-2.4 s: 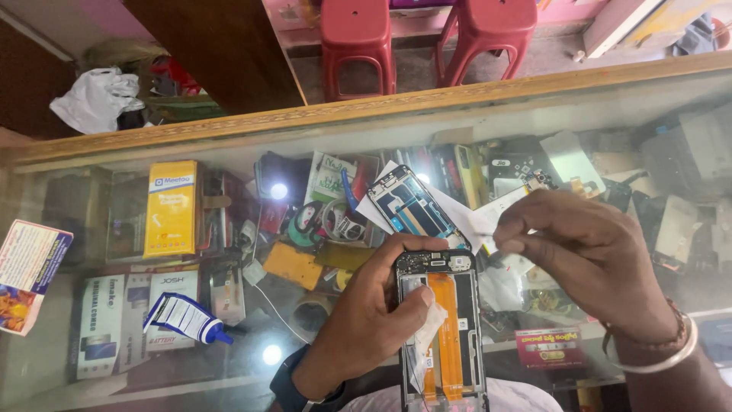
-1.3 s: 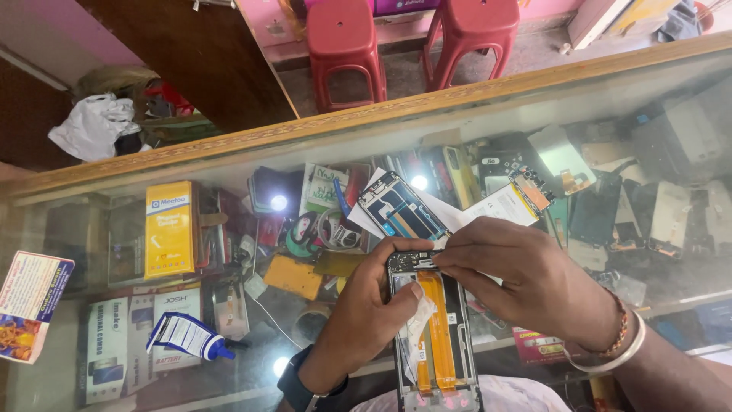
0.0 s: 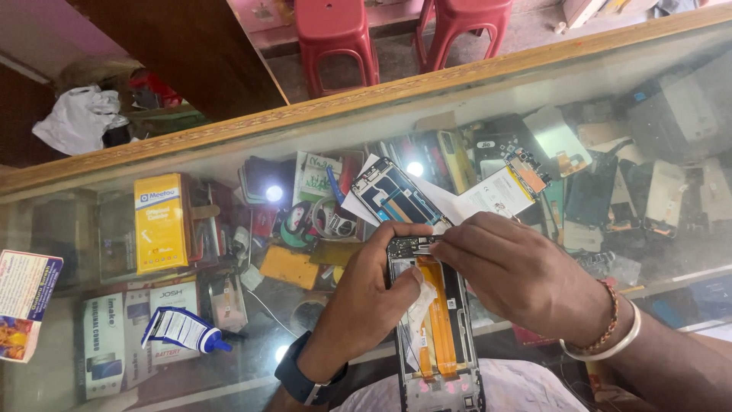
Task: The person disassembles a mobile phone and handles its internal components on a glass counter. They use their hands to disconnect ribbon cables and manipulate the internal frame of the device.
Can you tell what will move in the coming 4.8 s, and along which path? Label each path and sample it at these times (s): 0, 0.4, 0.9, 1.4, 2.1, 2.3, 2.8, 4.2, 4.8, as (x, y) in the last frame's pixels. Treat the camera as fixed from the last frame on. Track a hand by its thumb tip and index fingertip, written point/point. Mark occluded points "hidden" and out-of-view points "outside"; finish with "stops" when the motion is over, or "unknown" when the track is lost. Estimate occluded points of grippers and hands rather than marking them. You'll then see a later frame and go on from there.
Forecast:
opened phone frame with orange ribbon cables: (436, 327) (440, 328) (439, 326) (443, 319) (447, 328) (448, 328) (450, 329) (467, 337) (470, 336)
small thin metal pry blade: (426, 251) (433, 252) (434, 251) (469, 225) (479, 236) (467, 238) stops
left hand: (421, 272)/(429, 235) (427, 274)/(435, 234) (426, 272)/(436, 233) (412, 264)/(442, 235) (452, 275)/(449, 247) (452, 277)/(449, 248) (453, 277)/(448, 244) (467, 289)/(450, 252) (468, 288)/(447, 253)
right hand: (465, 276)/(439, 244) (477, 271)/(445, 250) (465, 255)/(449, 245) (494, 233)/(486, 216) (510, 249)/(507, 231) (494, 242)/(486, 223) (484, 243)/(482, 227) (478, 235)/(471, 230) (482, 234)/(474, 229)

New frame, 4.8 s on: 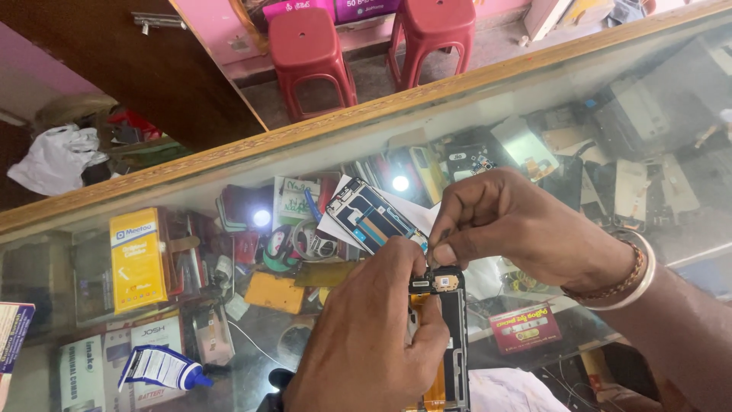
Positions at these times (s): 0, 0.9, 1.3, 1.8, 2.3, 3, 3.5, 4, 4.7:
opened phone frame with orange ribbon cables: (440, 353) (442, 350) (444, 353) (442, 353) (430, 350) (423, 354) (419, 361) (415, 362) (411, 361)
small thin metal pry blade: (430, 259) (422, 250) (426, 247) (431, 243) (436, 240) (431, 279) (429, 273) (430, 278) (398, 296)
left hand: (436, 304)/(412, 272) (431, 297)/(416, 268) (433, 295)/(419, 270) (435, 301)/(415, 276) (427, 297)/(406, 264) (422, 291)/(403, 264) (420, 300)/(401, 271) (415, 312)/(399, 275) (406, 307)/(392, 269)
right hand: (445, 250)/(438, 246) (433, 236)/(425, 243) (435, 244)/(429, 250) (426, 238)/(416, 245) (452, 227)/(443, 223) (459, 296)/(442, 278) (455, 280)/(446, 268) (458, 289)/(444, 268) (425, 311)/(410, 295)

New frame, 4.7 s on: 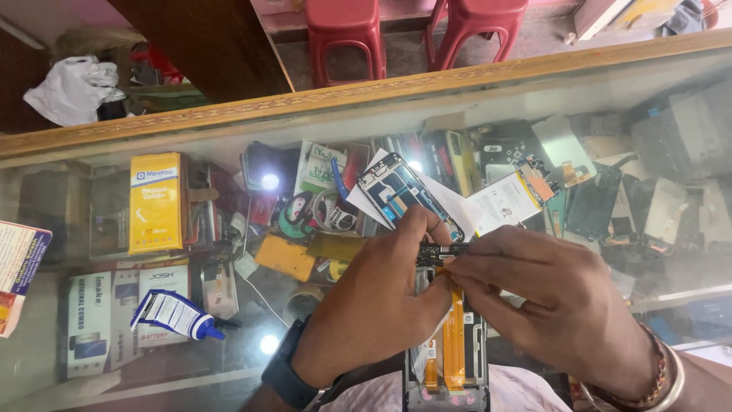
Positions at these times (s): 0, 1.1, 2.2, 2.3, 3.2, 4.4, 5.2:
small thin metal pry blade: (441, 268) (440, 260) (439, 264) (439, 262) hidden (468, 259) hidden
right hand: (467, 289)/(455, 269) (468, 265)/(451, 259) (464, 267)/(457, 258) (464, 270)/(451, 257) (467, 271)/(445, 247) (504, 268)/(482, 250) (449, 242)/(436, 233)

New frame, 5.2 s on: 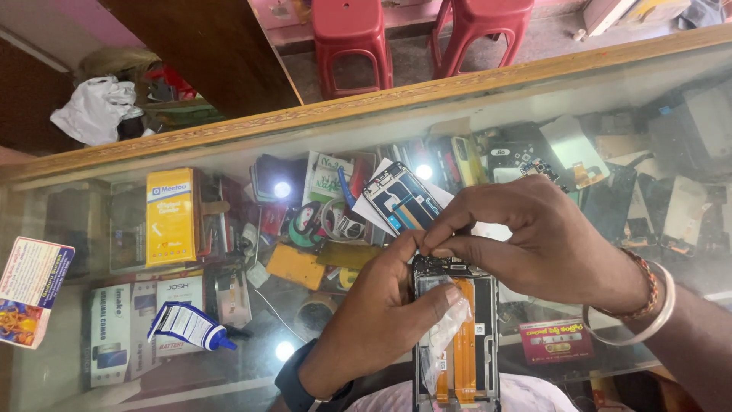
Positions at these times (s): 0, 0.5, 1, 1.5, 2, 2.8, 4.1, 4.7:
opened phone frame with orange ribbon cables: (456, 344) (456, 346) (453, 341) (427, 315) (392, 184) (426, 171) (426, 179) (437, 175)
small thin metal pry blade: hidden hidden hidden (460, 250) (490, 229) (495, 234) (484, 240) (494, 241)
left hand: (454, 292)/(454, 251) (453, 292)/(455, 257) (446, 287)/(449, 253) (404, 235)/(407, 229) (382, 229)/(383, 189) (450, 250)/(414, 176) (434, 230)/(409, 172) (444, 225)/(434, 188)
right hand: (447, 251)/(434, 242) (445, 269)/(434, 254) (435, 279)/(435, 262) (489, 254)/(486, 232) (515, 227)/(505, 211) (530, 229)/(531, 213) (498, 243)/(500, 231) (513, 239)/(514, 229)

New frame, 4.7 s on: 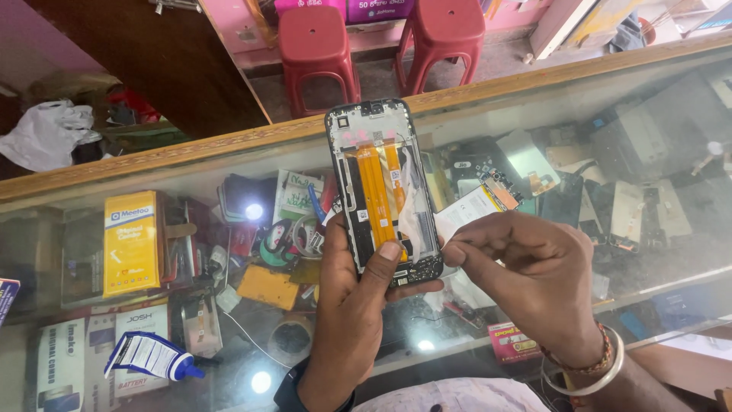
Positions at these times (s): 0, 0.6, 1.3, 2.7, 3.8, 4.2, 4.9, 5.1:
opened phone frame with orange ribbon cables: (383, 195) (383, 193) (387, 193) (354, 222) (361, 232) (349, 232) (302, 233) (300, 232)
small thin metal pry blade: (441, 253) (445, 253) (452, 251) (438, 295) (417, 306) (426, 311) (434, 270) (430, 270)
left hand: (390, 241)/(382, 207) (392, 245)/(380, 204) (393, 245)/(385, 210) (343, 232)/(408, 225) (334, 225)/(391, 216) (329, 235)/(394, 227) (304, 256)/(338, 192) (308, 259)/(328, 188)
right hand: (458, 251)/(458, 241) (458, 257)/(469, 247) (466, 251)/(469, 246) (462, 296)/(461, 277) (434, 343)/(446, 333) (447, 325)/(473, 337) (455, 280)/(468, 272) (454, 278)/(462, 265)

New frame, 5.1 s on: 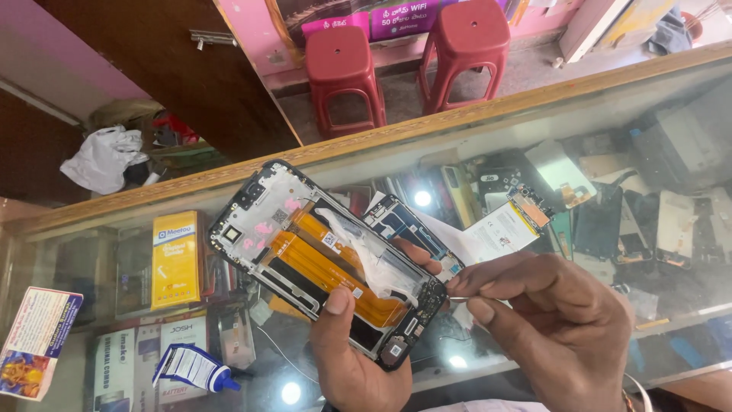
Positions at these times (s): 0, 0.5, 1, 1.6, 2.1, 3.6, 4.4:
opened phone frame with orange ribbon cables: (329, 263) (330, 262) (349, 256) (344, 256) (366, 253) (376, 295) (416, 300)
small thin metal pry blade: (457, 299) (454, 293) (453, 282) (457, 283) (461, 284) (471, 215) hidden
left hand: (338, 291)/(355, 219) (353, 292)/(363, 224) (347, 280)/(391, 236) (365, 292)/(389, 236) (364, 284)/(392, 244) (465, 364)/(376, 237) (453, 343)/(457, 277)
right hand: (482, 306)/(489, 294) (476, 300)/(485, 290) (481, 282)/(483, 269) (480, 287)/(483, 270) (474, 282)/(472, 276) (474, 231)/(469, 215) (515, 249)/(507, 246)

